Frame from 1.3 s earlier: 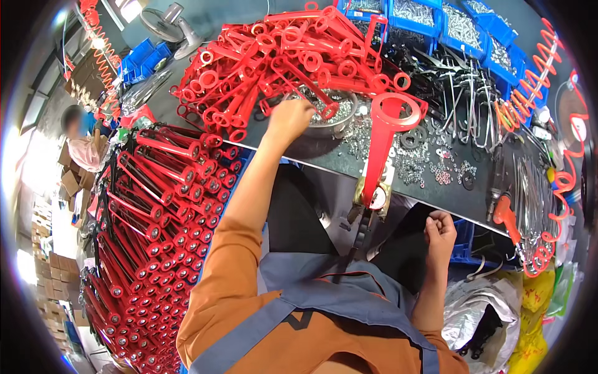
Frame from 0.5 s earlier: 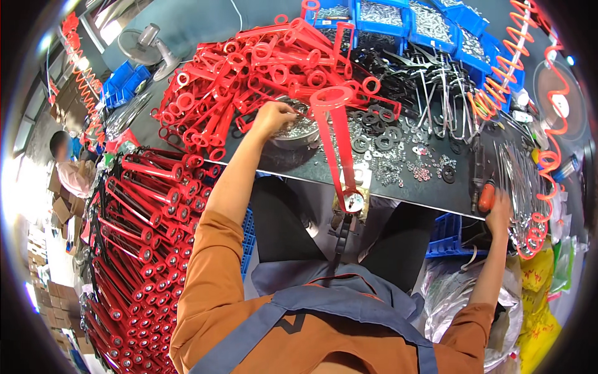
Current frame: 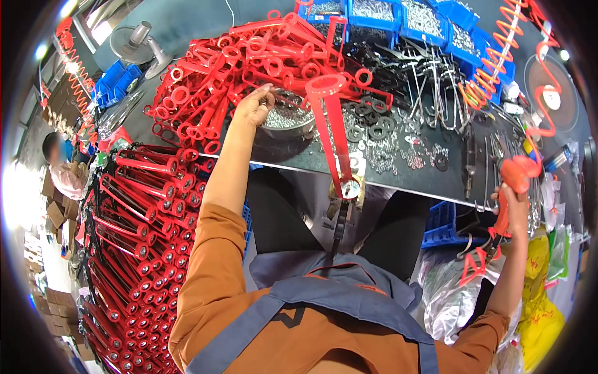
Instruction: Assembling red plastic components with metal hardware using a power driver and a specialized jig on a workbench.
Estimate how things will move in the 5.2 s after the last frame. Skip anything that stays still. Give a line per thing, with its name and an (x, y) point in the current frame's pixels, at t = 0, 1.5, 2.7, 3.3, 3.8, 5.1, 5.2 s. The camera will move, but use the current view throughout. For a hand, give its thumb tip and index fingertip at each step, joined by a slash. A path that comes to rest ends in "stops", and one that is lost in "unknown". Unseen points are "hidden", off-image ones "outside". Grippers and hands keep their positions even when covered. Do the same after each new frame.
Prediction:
orange pistol-grip power driver: (513, 185) (397, 170) (404, 158) (387, 210) (377, 203) (375, 216) (375, 216)
left hand: (265, 87)/(269, 85) (348, 208)/(349, 199) (329, 205)/(328, 207) (315, 208)/(328, 212) (313, 209)/(318, 216) (317, 206)/(324, 226) (318, 206)/(325, 226)
right hand: (503, 187)/(503, 183) (408, 207)/(402, 187) (422, 201)/(408, 180) (395, 252)/(389, 227) (389, 251)/(382, 227) (383, 253)/(377, 234) (382, 254)/(376, 235)

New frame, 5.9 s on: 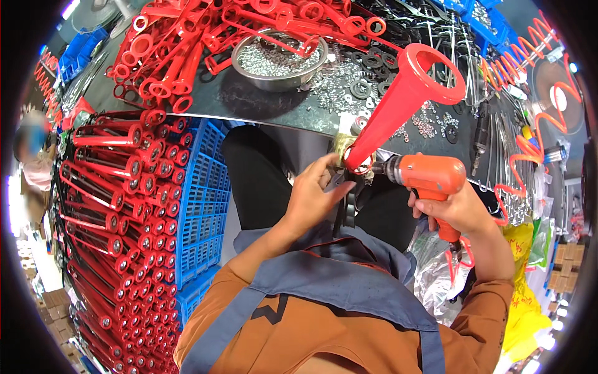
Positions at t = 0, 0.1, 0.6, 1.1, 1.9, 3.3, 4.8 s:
red caulking gun frame: (397, 105) (399, 107) (370, 105) (354, 100) (225, 103) (361, 104) (351, 98)
orange pistol-grip power driver: (432, 180) (429, 170) (480, 151) (487, 163) (492, 173) stops
black straight pneumatic driver: (482, 134) (482, 134) (482, 134) (482, 134) (482, 134) (482, 134) (480, 115)
left hand: (348, 183)/(339, 158) (361, 181)/(348, 146) (341, 160)/(330, 134) (331, 118)/(335, 85) (199, 150)/(297, 104) (360, 140)/(368, 124) (353, 134)/(360, 112)
right hand: (420, 205)/(413, 168) (418, 199)/(408, 165) (465, 186)/(453, 160) (489, 171)/(490, 163) (360, 181)/(352, 168) (415, 119)/(422, 101) (468, 105)/(475, 99)

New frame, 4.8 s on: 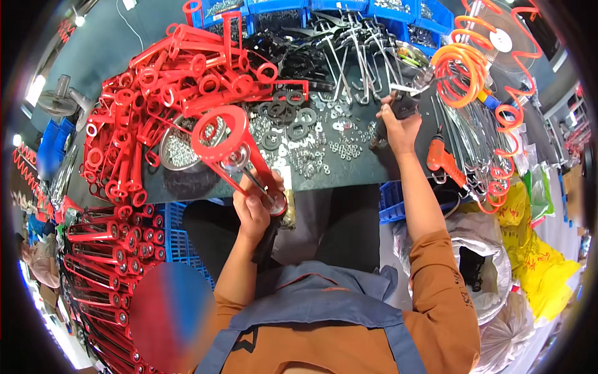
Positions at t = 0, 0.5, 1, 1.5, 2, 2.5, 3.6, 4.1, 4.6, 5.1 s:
red caulking gun frame: (243, 164) (258, 153) (268, 143) (273, 146) (268, 140) (266, 140) (171, 193) (96, 219) hidden hidden
black straight pneumatic driver: (400, 110) (385, 116) outside (109, 49) outside outside (413, 108) (412, 113) (410, 118) (408, 123)
left hand: (248, 197)/(264, 168) (259, 185)/(272, 166) (277, 175)/(280, 172) (277, 177)/(280, 171) (278, 175)/(279, 168) (277, 175)/(276, 163) (186, 201)/(206, 192) (133, 260)/(125, 231) (79, 244)/(75, 226) (76, 244)/(65, 236)
right hand: (384, 106)/(389, 96) (363, 115)/(373, 112) outside (174, 71)/(175, 51) outside (181, 33)/(189, 18) (396, 126)/(414, 114) (265, 253)/(253, 234) (264, 249)/(258, 245) (354, 80)/(361, 74)

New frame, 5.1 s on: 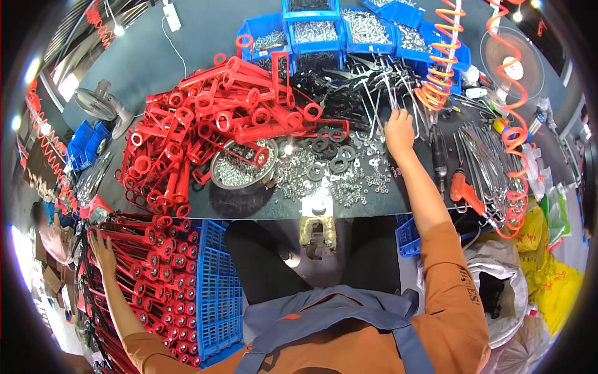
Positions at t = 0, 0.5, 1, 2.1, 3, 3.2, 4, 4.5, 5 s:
black trigger handle with steel rod: (391, 93) (375, 72) (257, 275) (315, 253) (318, 261) stops
black ring washer: hidden hidden hidden (337, 165) (321, 172) (327, 170) (322, 230) stops
left hand: (106, 237)/(95, 227) (179, 231)/(155, 199) (251, 301)/(240, 263) (330, 248)/(328, 231) (339, 245)/(331, 226) (332, 256)/(328, 227) (317, 245)/(315, 235) (307, 249)/(321, 239) (233, 220)/(233, 210)
right hand: (391, 121)/(397, 115) (397, 143)/(397, 148) (350, 296)/(343, 299) (339, 158)/(338, 154) (330, 180)/(327, 174) (328, 168)/(325, 162) (340, 245)/(332, 231) (401, 178)/(406, 170) (385, 162)/(385, 149)

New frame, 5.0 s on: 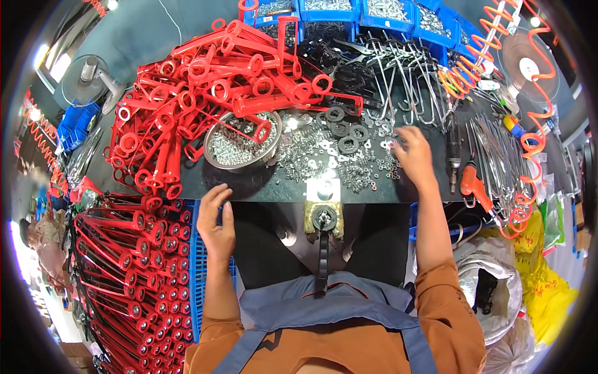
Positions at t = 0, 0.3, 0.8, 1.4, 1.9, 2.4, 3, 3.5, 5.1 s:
orange pistol-grip power driver: (473, 184) (473, 184) (473, 184) (473, 184) (473, 184) (473, 184) (473, 184) (474, 182) (400, 246)
round metal disc: hidden hidden hidden (344, 166) (361, 219) (330, 214) stops
red caulking gun frame: hidden hidden (223, 112) (219, 181) (309, 165) (312, 169) (312, 175) (295, 165) (295, 165)
left hand: (228, 204)/(228, 192) (210, 161)/(209, 150) (226, 108)/(228, 112) (239, 204)/(226, 165) (322, 222)/(318, 173) (327, 235)/(313, 205) (327, 237)/(321, 218) (255, 146)/(250, 135) (292, 229)/(300, 244)
right hand: (396, 145)/(398, 131) (351, 134)/(354, 130) (314, 119)/(315, 118) (353, 165)/(351, 160) (370, 220)/(371, 214) (346, 224)/(343, 218) (345, 236)/(338, 225) (481, 195)/(480, 178) (385, 280)/(372, 250)

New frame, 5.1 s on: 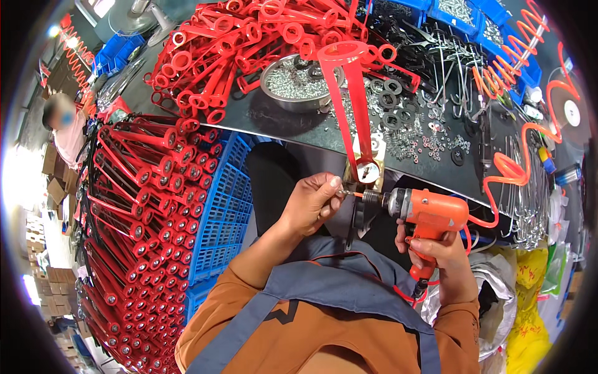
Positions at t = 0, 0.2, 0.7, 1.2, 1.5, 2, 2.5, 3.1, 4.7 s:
orange pistol-grip power driver: (434, 216) (431, 213) (459, 210) (426, 176) (395, 154) (451, 164) (444, 231) (425, 224) (543, 208)
red caulking gun frame: (352, 112) (352, 112) (352, 112) (409, 142) (376, 129) (385, 118) stops
left hand: (334, 174)/(337, 190) (338, 155)/(339, 178) (342, 191)/(345, 180) (361, 194)/(372, 183) (361, 191)/(368, 185) (351, 188)/(350, 179) (323, 186)/(332, 197) (333, 186)/(344, 194) (338, 101)/(312, 70)
right hand: (416, 245)/(407, 213) (406, 237)/(402, 204) (434, 228)/(433, 195) (423, 199)/(411, 182) (413, 167)/(414, 167) (444, 197)/(435, 164) (422, 257)/(421, 225) (403, 247)/(403, 219) (538, 191)/(537, 179)

